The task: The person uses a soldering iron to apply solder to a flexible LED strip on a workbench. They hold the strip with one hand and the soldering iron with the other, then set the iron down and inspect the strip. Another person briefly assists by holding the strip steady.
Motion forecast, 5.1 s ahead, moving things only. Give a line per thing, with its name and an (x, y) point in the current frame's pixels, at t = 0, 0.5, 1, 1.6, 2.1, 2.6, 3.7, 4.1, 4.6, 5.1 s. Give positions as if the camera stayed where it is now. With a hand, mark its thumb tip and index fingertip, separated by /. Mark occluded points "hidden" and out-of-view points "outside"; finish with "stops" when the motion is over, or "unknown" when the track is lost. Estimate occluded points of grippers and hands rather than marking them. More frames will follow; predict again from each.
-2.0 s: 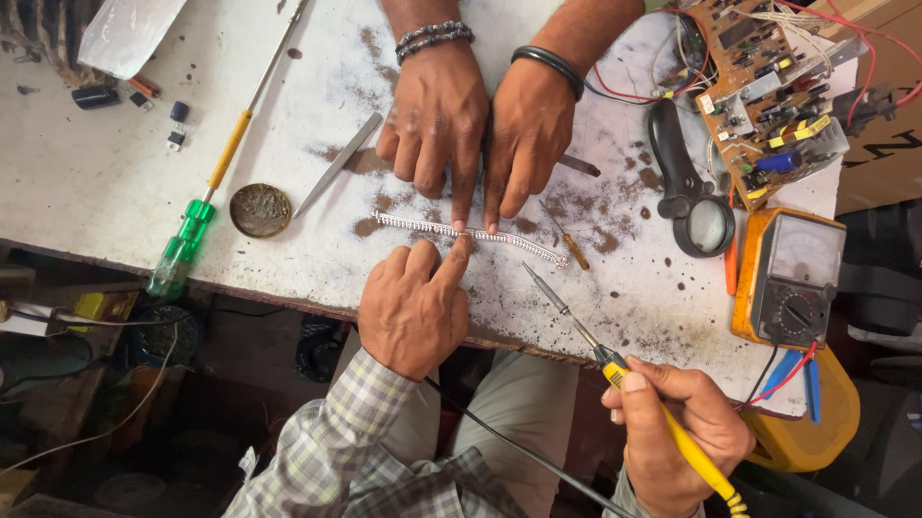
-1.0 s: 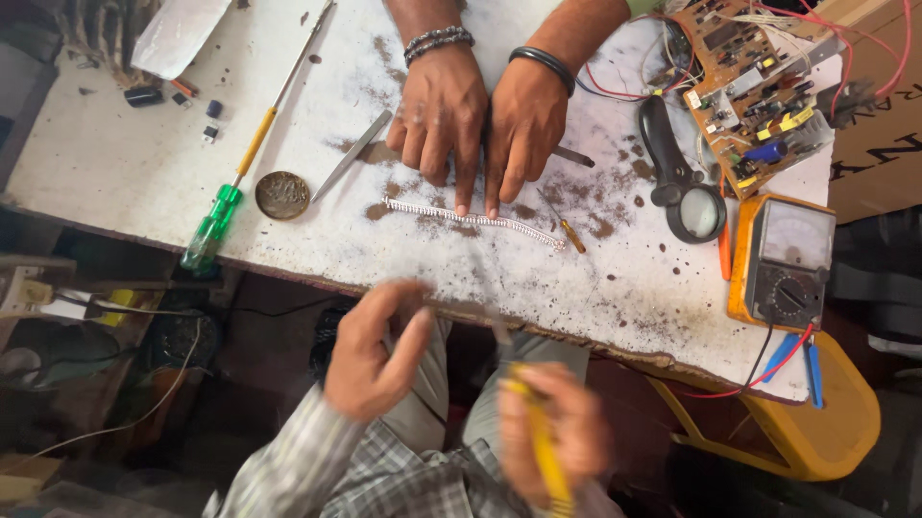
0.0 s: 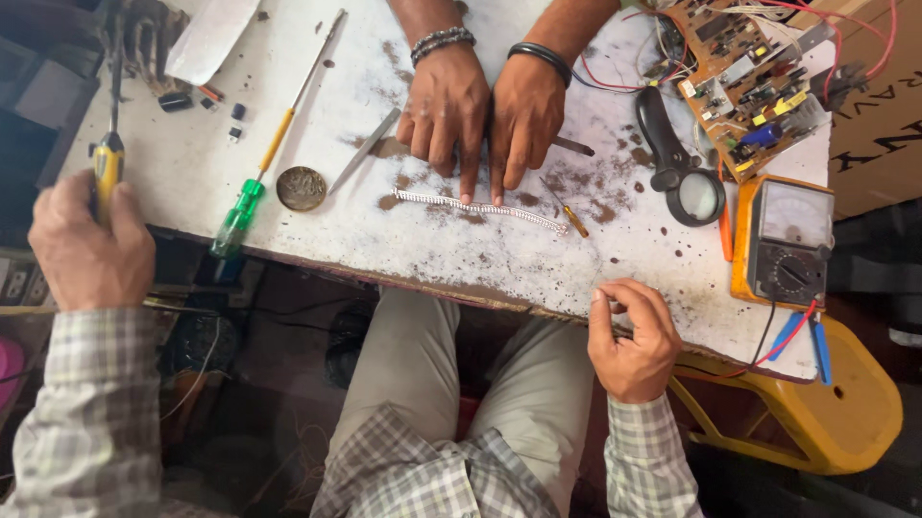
yellow-handled soldering iron: (108, 161) (131, 145) stops
left hand: (118, 196)/(96, 181) (133, 180)/(107, 166) (438, 206)/(433, 176) (444, 195)/(445, 182) (444, 199)/(441, 193) (441, 216)/(439, 207) (468, 227)/(471, 192) (457, 235)/(468, 193) (461, 223)/(470, 191) (157, 199)/(114, 199)
right hand: (600, 292)/(607, 287) (537, 238)/(543, 223) (509, 204)/(514, 190) (514, 205)/(524, 197) (517, 209)/(527, 200) (518, 214)/(525, 210) (512, 214)/(495, 199) (523, 214)/(499, 199) (511, 215)/(509, 194) (536, 234)/(540, 223)

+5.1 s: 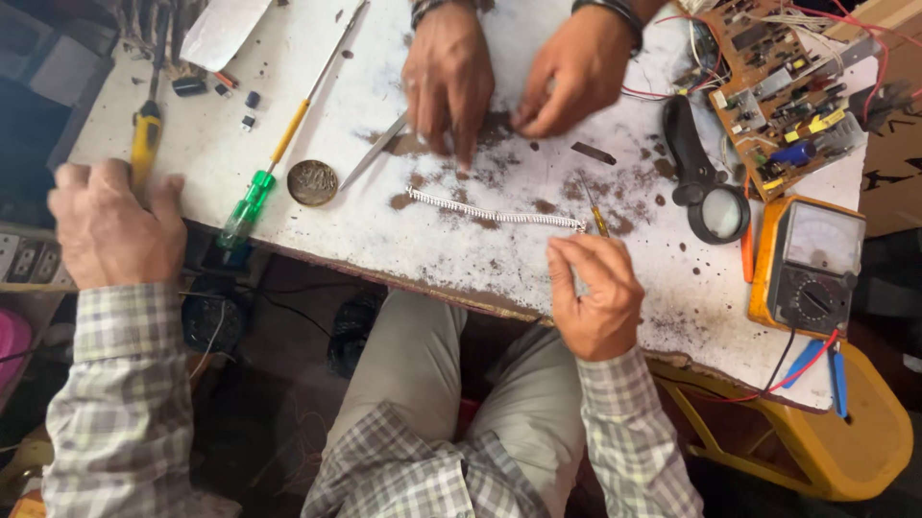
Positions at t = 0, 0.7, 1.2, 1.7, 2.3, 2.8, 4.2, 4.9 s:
yellow-handled soldering iron: (145, 134) (517, 388) (755, 430) (752, 417) (752, 429) (738, 417) stops
left hand: (165, 188)/(121, 186) (539, 464)/(526, 454) (587, 400)/(582, 378) (543, 380)/(535, 358) (482, 308)/(475, 296) (489, 309)/(480, 296) (477, 307)/(470, 289) (476, 308)/(471, 287)
right hand: (553, 248)/(557, 237) (498, 425)/(512, 412) (764, 444)/(766, 424) (764, 427)/(759, 409) (784, 434)/(755, 434) (761, 417)/(742, 426) (730, 414)/(735, 405) (736, 421)/(749, 416)

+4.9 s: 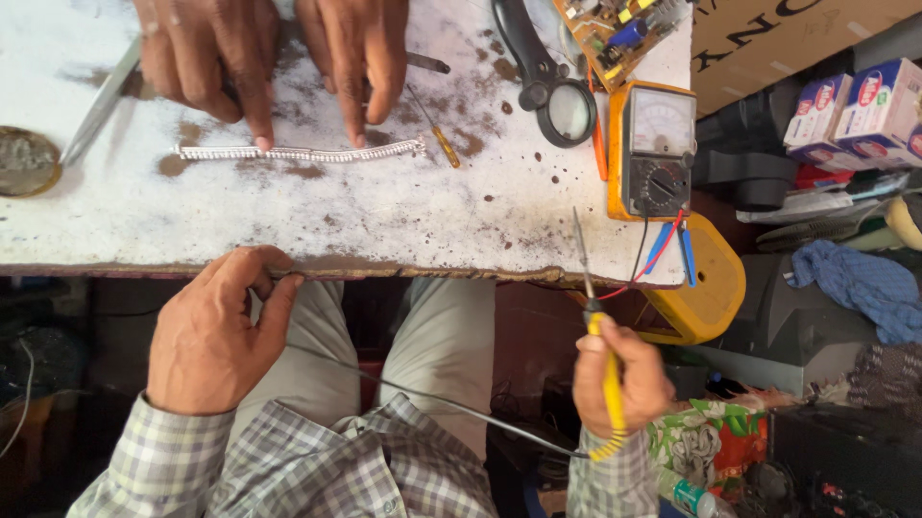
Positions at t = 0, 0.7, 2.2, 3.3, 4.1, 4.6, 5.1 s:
yellow-handled soldering iron: (596, 327) (404, 230) (369, 220) (360, 220) (386, 227) (122, 360) outside
left hand: (296, 286)/(282, 262) (300, 229)/(229, 151) (304, 206)/(232, 132) (304, 207)/(233, 134) (302, 207)/(229, 131) (196, 453)/(182, 393) outside
right hand: (600, 332)/(611, 324) (422, 229)/(420, 218) (383, 219)/(385, 205) (371, 218)/(376, 203) (398, 228)/(405, 213) (68, 407)/(57, 362) (204, 300)/(237, 211)

